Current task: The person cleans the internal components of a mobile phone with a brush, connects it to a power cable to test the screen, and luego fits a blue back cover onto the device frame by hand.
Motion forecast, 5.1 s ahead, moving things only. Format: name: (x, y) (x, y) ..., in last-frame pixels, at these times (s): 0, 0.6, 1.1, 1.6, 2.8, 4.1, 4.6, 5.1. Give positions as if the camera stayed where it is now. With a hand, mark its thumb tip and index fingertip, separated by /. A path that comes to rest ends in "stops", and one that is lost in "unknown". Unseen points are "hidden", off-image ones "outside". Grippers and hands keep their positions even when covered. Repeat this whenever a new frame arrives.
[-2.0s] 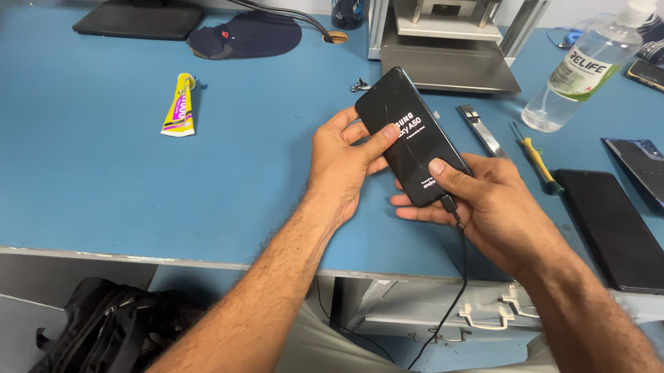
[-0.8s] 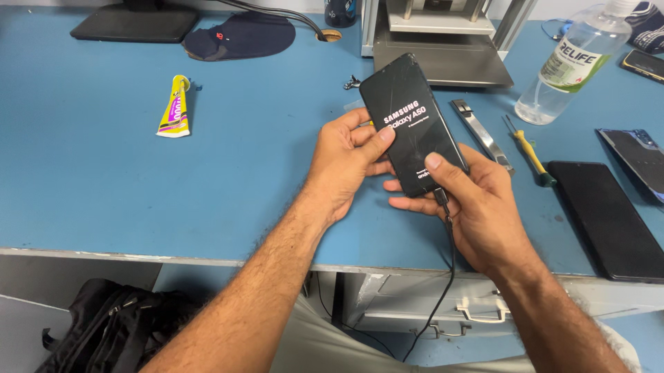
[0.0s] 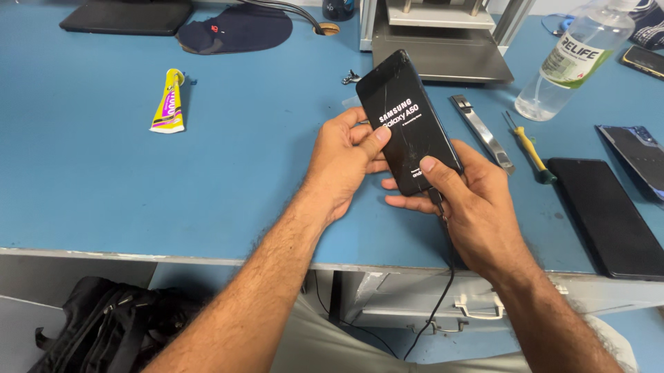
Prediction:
black Samsung phone with cracked screen and attached charging cable: (408, 122) (408, 124) (407, 125) (406, 134) (401, 132) stops
left hand: (386, 131)/(390, 115) (386, 131)/(390, 115) (385, 129)/(389, 117) (384, 122)/(388, 123) (348, 106)/(379, 120) (367, 130)/(380, 129) (361, 129)/(370, 134) (403, 131)/(394, 106)
right hand: (430, 158)/(411, 144) (429, 159)/(408, 145) (428, 159)/(409, 147) (425, 166)/(407, 155) (425, 163)/(406, 157) (434, 163)/(407, 163) (431, 162)/(407, 151) (432, 161)/(410, 150)

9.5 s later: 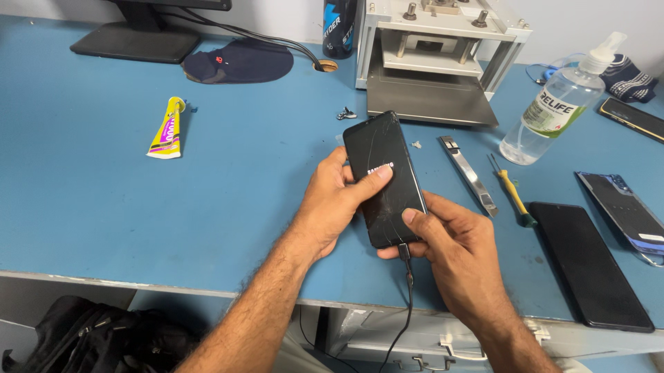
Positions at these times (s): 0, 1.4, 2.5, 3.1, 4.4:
black Samsung phone with cracked screen and attached charging cable: (385, 179) (383, 179) (384, 181) (378, 179) (360, 164)
left hand: (387, 173)/(381, 153) (355, 148)/(375, 152) (348, 165)/(372, 159) (350, 164)/(364, 163) (324, 141)/(364, 146)
right hand: (410, 212)/(393, 199) (409, 210)/(390, 199) (412, 210)/(392, 202) (399, 217)/(388, 197) (377, 219)/(370, 214)

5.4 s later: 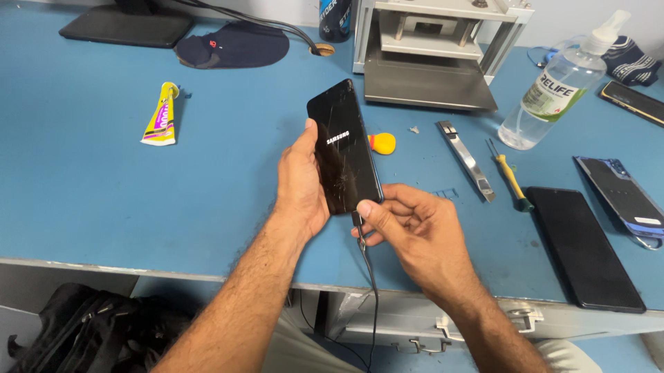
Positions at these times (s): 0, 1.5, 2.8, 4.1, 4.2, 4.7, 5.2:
left hand: (309, 122)/(346, 133) (318, 134)/(347, 142) (332, 121)/(351, 141) (304, 114)/(360, 126) (303, 114)/(359, 126) (339, 127)/(357, 140) (363, 152)/(368, 140)
right hand: (364, 208)/(358, 202) (368, 206)/(360, 205) (371, 206)/(360, 207) (372, 204)/(361, 206) (372, 204)/(361, 207) (375, 203)/(364, 208) (381, 200)/(370, 203)

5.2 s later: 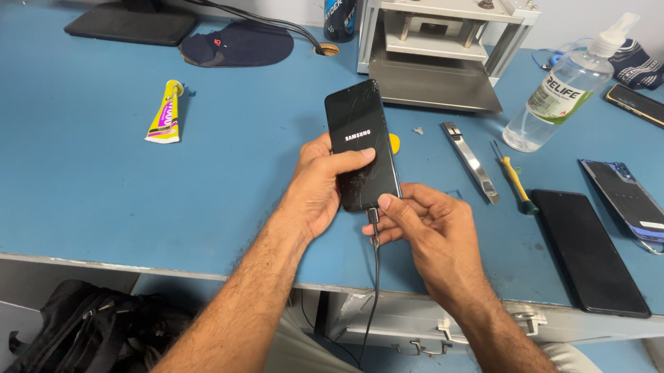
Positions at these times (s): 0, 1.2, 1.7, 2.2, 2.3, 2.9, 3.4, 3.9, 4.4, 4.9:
left hand: (369, 151)/(373, 139) (371, 153)/(373, 140) (377, 159)/(375, 139) (374, 154)/(372, 139) (375, 154)/(373, 139) (360, 134)/(375, 136) (324, 112)/(372, 123) (303, 108)/(370, 121) (297, 107)/(369, 122) (295, 107)/(369, 124)

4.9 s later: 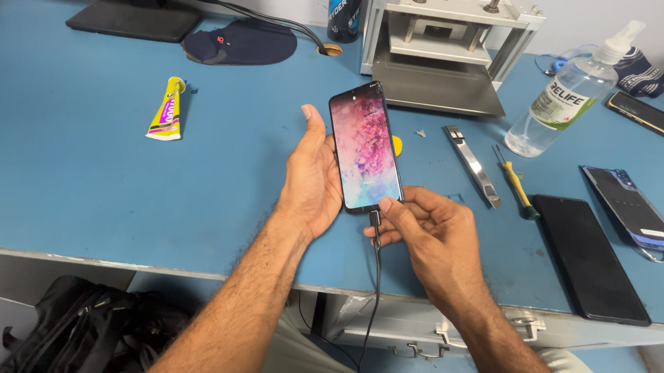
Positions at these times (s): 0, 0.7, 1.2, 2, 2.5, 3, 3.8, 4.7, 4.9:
right hand: (386, 202)/(377, 201) (376, 206)/(391, 170) (387, 160)/(392, 129) (356, 218)/(358, 185) (357, 232)/(356, 197) (343, 227)/(349, 188) (350, 212)/(358, 176) (376, 198)/(385, 175) (361, 216)/(366, 185)

